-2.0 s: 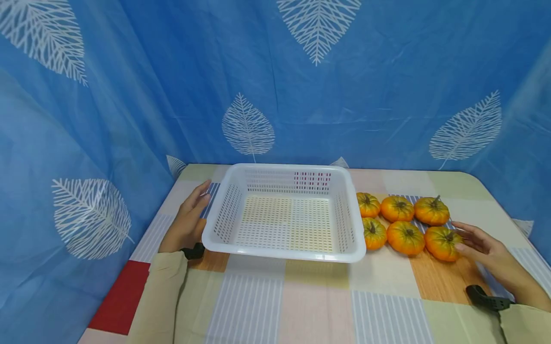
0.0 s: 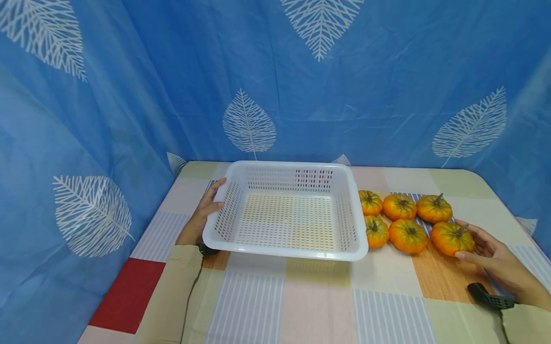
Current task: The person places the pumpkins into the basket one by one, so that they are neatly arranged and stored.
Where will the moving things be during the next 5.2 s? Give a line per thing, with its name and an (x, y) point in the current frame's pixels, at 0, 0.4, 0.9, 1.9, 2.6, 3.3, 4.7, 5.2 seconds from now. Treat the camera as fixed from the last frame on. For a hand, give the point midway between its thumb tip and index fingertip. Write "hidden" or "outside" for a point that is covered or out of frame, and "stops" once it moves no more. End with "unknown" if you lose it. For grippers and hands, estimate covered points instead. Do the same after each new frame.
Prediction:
small orange pumpkin: (452, 239) (454, 236) (453, 234) (435, 222) (414, 215) (391, 208) (345, 192) (326, 190)
right hand: (458, 233) (459, 230) (459, 227) (442, 219) (419, 213) (397, 205) (348, 189) (330, 186)

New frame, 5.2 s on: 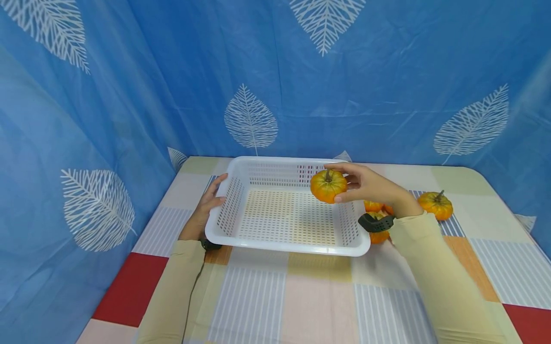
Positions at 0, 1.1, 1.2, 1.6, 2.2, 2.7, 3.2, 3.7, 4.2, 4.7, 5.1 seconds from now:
small orange pumpkin: (329, 186) (296, 180) (294, 180) (284, 180) (269, 180) (266, 191) (265, 194) (259, 194) stops
right hand: (332, 183) (299, 178) (297, 178) (287, 178) (273, 178) (268, 189) (267, 192) (262, 192) (262, 191) stops

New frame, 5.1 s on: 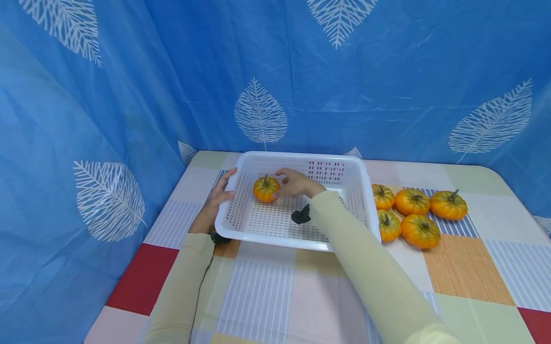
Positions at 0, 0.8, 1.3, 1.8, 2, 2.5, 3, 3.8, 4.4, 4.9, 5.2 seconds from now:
right hand: (275, 186) (274, 174) (273, 167) (273, 166) (275, 166) (283, 170) (292, 175) (307, 178) (323, 187) (346, 195) (361, 200)

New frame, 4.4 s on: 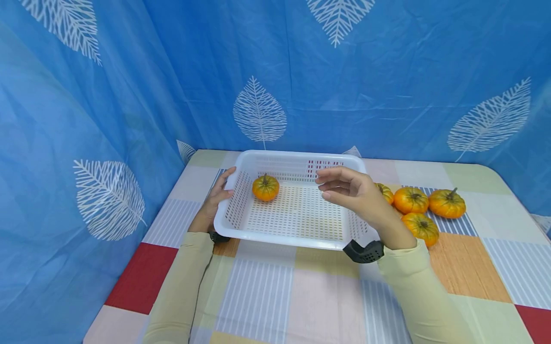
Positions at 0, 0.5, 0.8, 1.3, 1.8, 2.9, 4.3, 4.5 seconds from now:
right hand: (323, 186) (345, 193) (360, 199) (386, 206) (404, 211) (443, 212) (429, 228) (429, 228)

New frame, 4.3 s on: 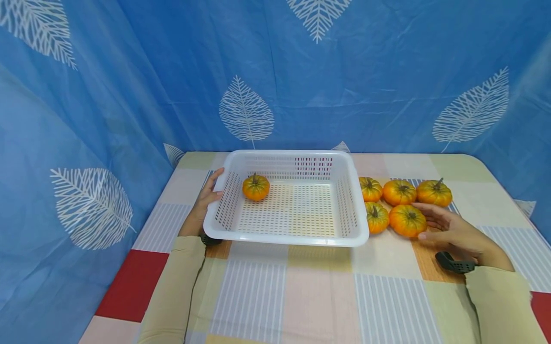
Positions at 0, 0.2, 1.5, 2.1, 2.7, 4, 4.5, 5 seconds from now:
small orange pumpkin: (407, 221) (407, 221) (413, 216) (412, 208) (405, 199) (372, 194) (354, 194) (334, 194)
right hand: (418, 219) (417, 219) (425, 213) (425, 206) (420, 200) (388, 193) (372, 192) (354, 191)

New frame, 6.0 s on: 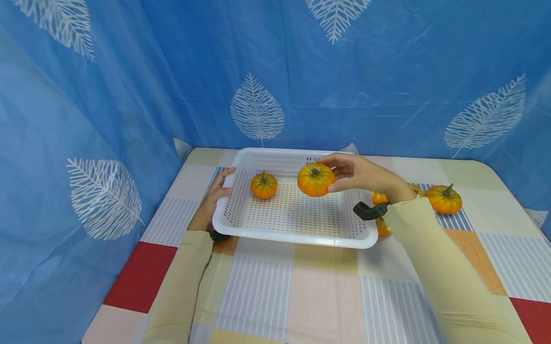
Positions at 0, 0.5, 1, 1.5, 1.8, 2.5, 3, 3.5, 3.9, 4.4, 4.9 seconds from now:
small orange pumpkin: (316, 180) (304, 174) (295, 171) (291, 173) (290, 177) (291, 185) stops
right hand: (325, 176) (313, 172) (303, 168) (298, 170) (298, 175) (297, 182) (297, 183) (296, 183) (297, 182) (302, 176) (305, 170)

